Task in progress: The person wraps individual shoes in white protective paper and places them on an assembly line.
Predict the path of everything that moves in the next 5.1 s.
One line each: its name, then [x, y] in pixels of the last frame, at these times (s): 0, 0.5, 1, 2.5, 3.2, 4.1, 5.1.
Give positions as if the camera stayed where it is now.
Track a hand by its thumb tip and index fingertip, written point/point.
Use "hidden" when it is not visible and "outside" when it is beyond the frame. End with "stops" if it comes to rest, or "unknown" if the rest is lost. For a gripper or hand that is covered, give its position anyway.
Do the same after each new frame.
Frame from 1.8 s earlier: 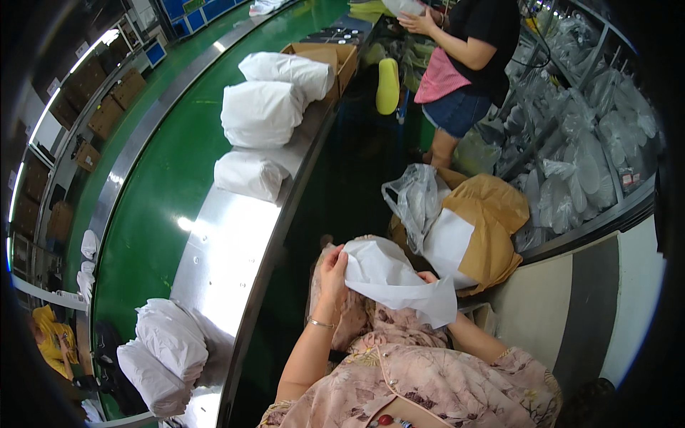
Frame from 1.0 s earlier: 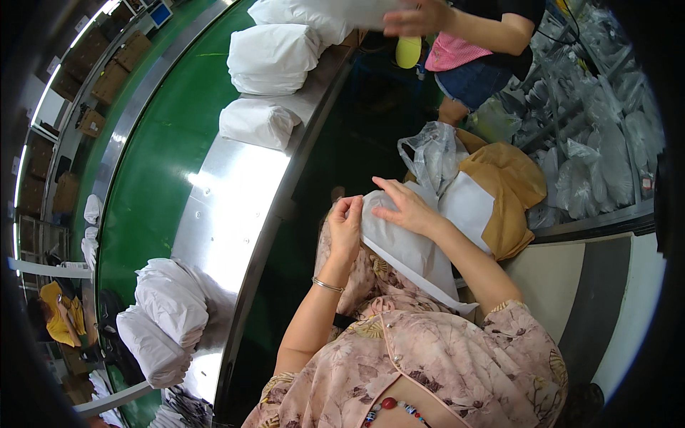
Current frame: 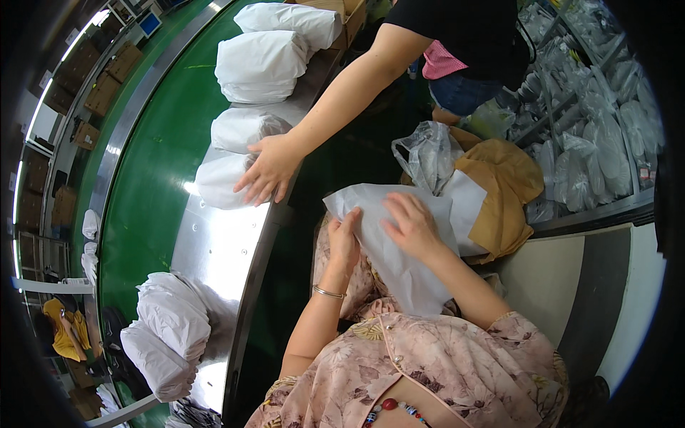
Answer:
shoe wrapped in white paper: [387, 238] [393, 218] [376, 155] [309, 184] [293, 184] [286, 200] [257, 388]
left hand: [355, 209]/[359, 206] [350, 197]/[356, 195] [385, 203]/[362, 180] [313, 202]/[327, 177] [278, 207]/[325, 173] [317, 283]/[313, 212] [285, 406]/[272, 345]
right hand: [387, 224]/[387, 199] [383, 242]/[374, 192] [375, 176]/[397, 121] [385, 192]/[361, 171] [361, 221]/[370, 208] [376, 202]/[335, 195] [191, 373]/[212, 358]

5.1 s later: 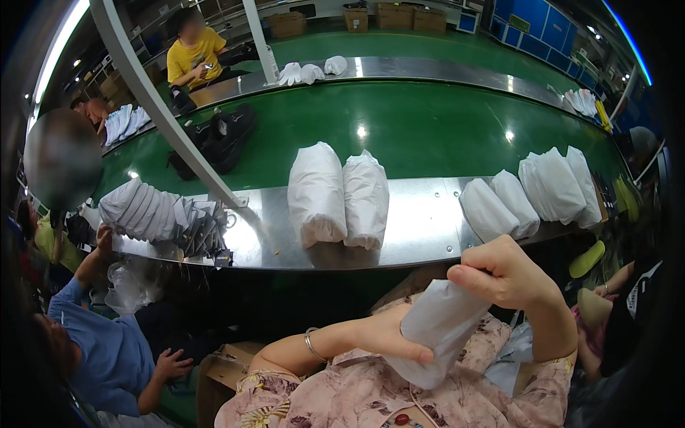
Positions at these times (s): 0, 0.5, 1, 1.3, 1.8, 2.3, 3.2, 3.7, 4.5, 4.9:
shoe wrapped in white paper: [441, 326] [376, 216] [356, 160] [322, 161] [296, 186] [303, 191] [320, 177] [314, 182] [308, 178] [308, 178]
left hand: [433, 356]/[452, 315] [384, 316]/[384, 239] [281, 171]/[283, 155] [248, 166]/[269, 160] [271, 189]/[288, 178] [268, 183]/[281, 169] [298, 150]/[324, 160] [289, 155]/[316, 161] [370, 250]/[351, 229] [392, 274]/[337, 238]
right hand: [454, 271]/[473, 283] [402, 360]/[427, 255] [377, 200]/[387, 182] [335, 195]/[349, 182] [301, 231]/[342, 205] [295, 245]/[342, 212] [305, 205]/[328, 171] [299, 198]/[319, 166] [379, 196]/[389, 195] [348, 169]/[350, 160]

